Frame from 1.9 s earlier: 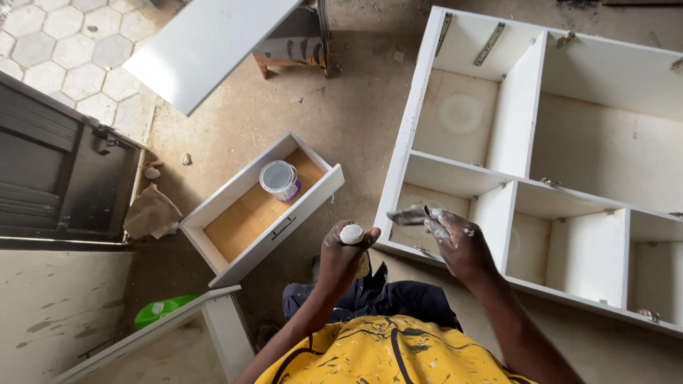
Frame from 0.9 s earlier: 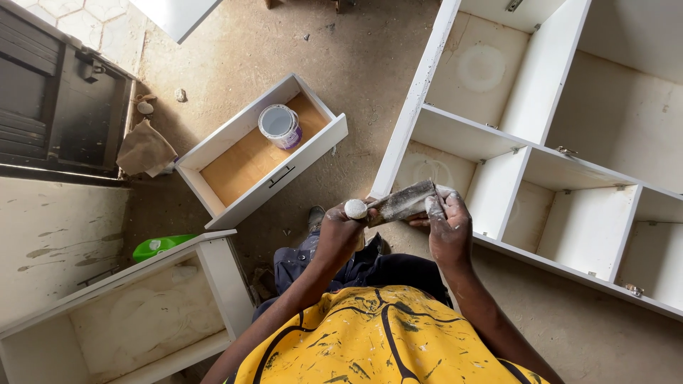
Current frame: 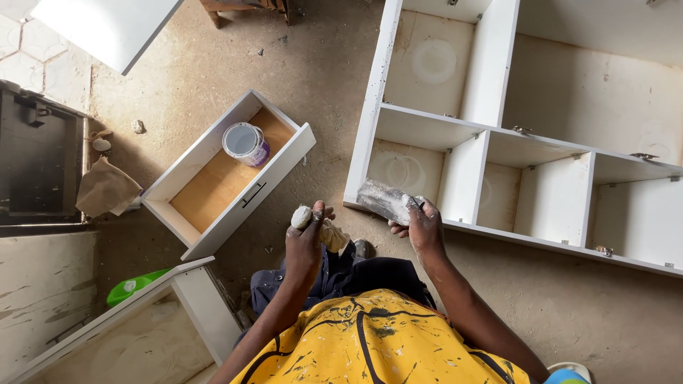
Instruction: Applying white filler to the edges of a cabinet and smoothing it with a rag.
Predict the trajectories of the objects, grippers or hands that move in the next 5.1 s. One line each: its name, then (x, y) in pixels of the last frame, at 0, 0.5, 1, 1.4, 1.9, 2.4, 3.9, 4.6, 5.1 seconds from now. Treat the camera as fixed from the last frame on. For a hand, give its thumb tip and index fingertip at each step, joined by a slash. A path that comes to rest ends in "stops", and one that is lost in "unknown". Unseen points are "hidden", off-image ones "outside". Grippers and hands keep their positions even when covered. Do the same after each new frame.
filler-stained rag: (317, 226) (326, 229) (327, 228) (339, 228) (319, 226) (249, 214) (325, 265) (278, 226) (201, 218)
flat metal scraper: (385, 201) (396, 222) (377, 186) (377, 186) (377, 186) (377, 186) (377, 186) (377, 186) hidden
left hand: (325, 202)/(333, 207) (343, 212)/(346, 221) (341, 225)/(344, 224) (350, 226)/(351, 219) (321, 218)/(329, 219) (247, 207)/(251, 201) (322, 274)/(315, 271) (275, 232)/(270, 226) (198, 222)/(190, 223)
right hand: (405, 197)/(403, 205) (407, 229)/(408, 227) (404, 210)/(400, 221) (398, 213)/(395, 218) (356, 222)/(364, 220) (298, 198)/(311, 214) (331, 260)/(324, 253) (283, 222)/(299, 224) (208, 219)/(216, 210)

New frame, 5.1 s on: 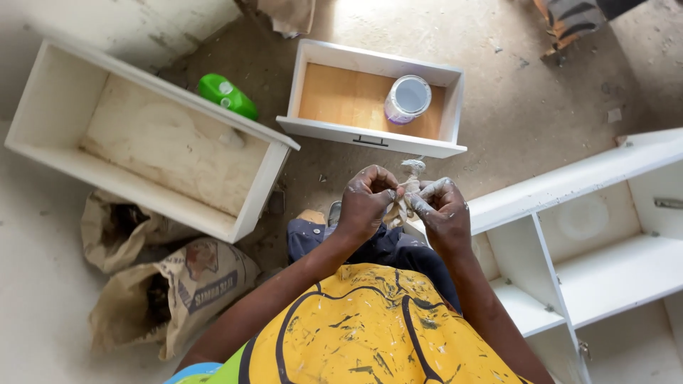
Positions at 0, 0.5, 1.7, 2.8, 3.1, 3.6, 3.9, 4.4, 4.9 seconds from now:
filler-stained rag: (409, 191) (488, 161) (674, 111) outside outside outside outside outside outside
left hand: (402, 191)/(397, 184) (469, 140)/(471, 139) outside/(674, 90) outside outside outside outside outside outside
right hand: (412, 198)/(425, 201) (497, 162)/(504, 162) (663, 121)/(663, 122) outside outside outside outside outside outside

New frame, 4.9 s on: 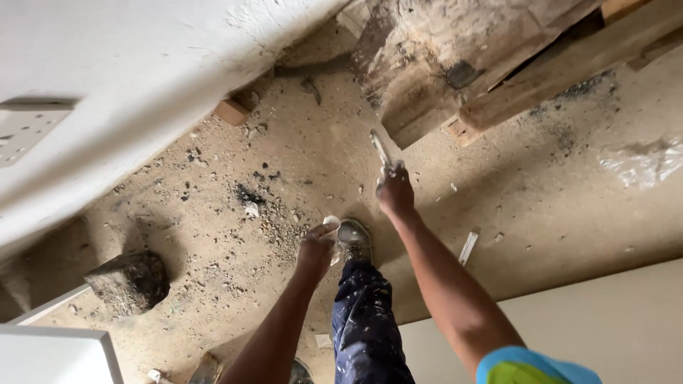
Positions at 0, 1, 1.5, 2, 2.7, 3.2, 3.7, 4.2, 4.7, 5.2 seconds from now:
filler-stained rag: (332, 233) outside outside outside outside outside outside outside outside outside
round metal can lid: (381, 150) outside outside outside outside outside outside stops
left hand: (331, 246)/(339, 232) outside outside outside outside outside outside outside outside outside
right hand: (384, 181)/(389, 169) outside outside outside outside outside outside outside outside outside

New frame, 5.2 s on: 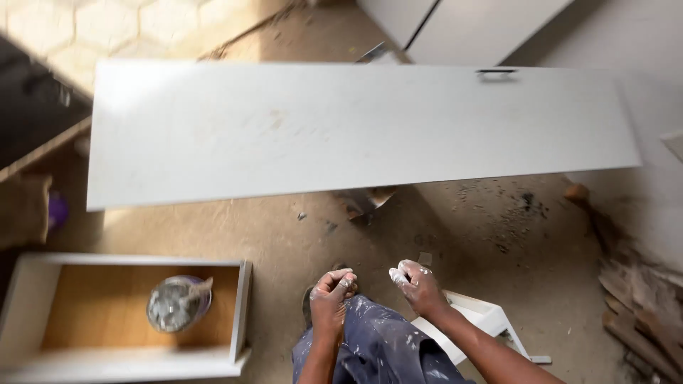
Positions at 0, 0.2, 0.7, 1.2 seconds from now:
left hand: (350, 275)/(352, 273) (430, 290)/(432, 282) (541, 281)/(531, 286) outside/(645, 212)
right hand: (393, 271)/(412, 282) (448, 296)/(450, 308) (620, 354)/(633, 325) (611, 225)/(533, 205)

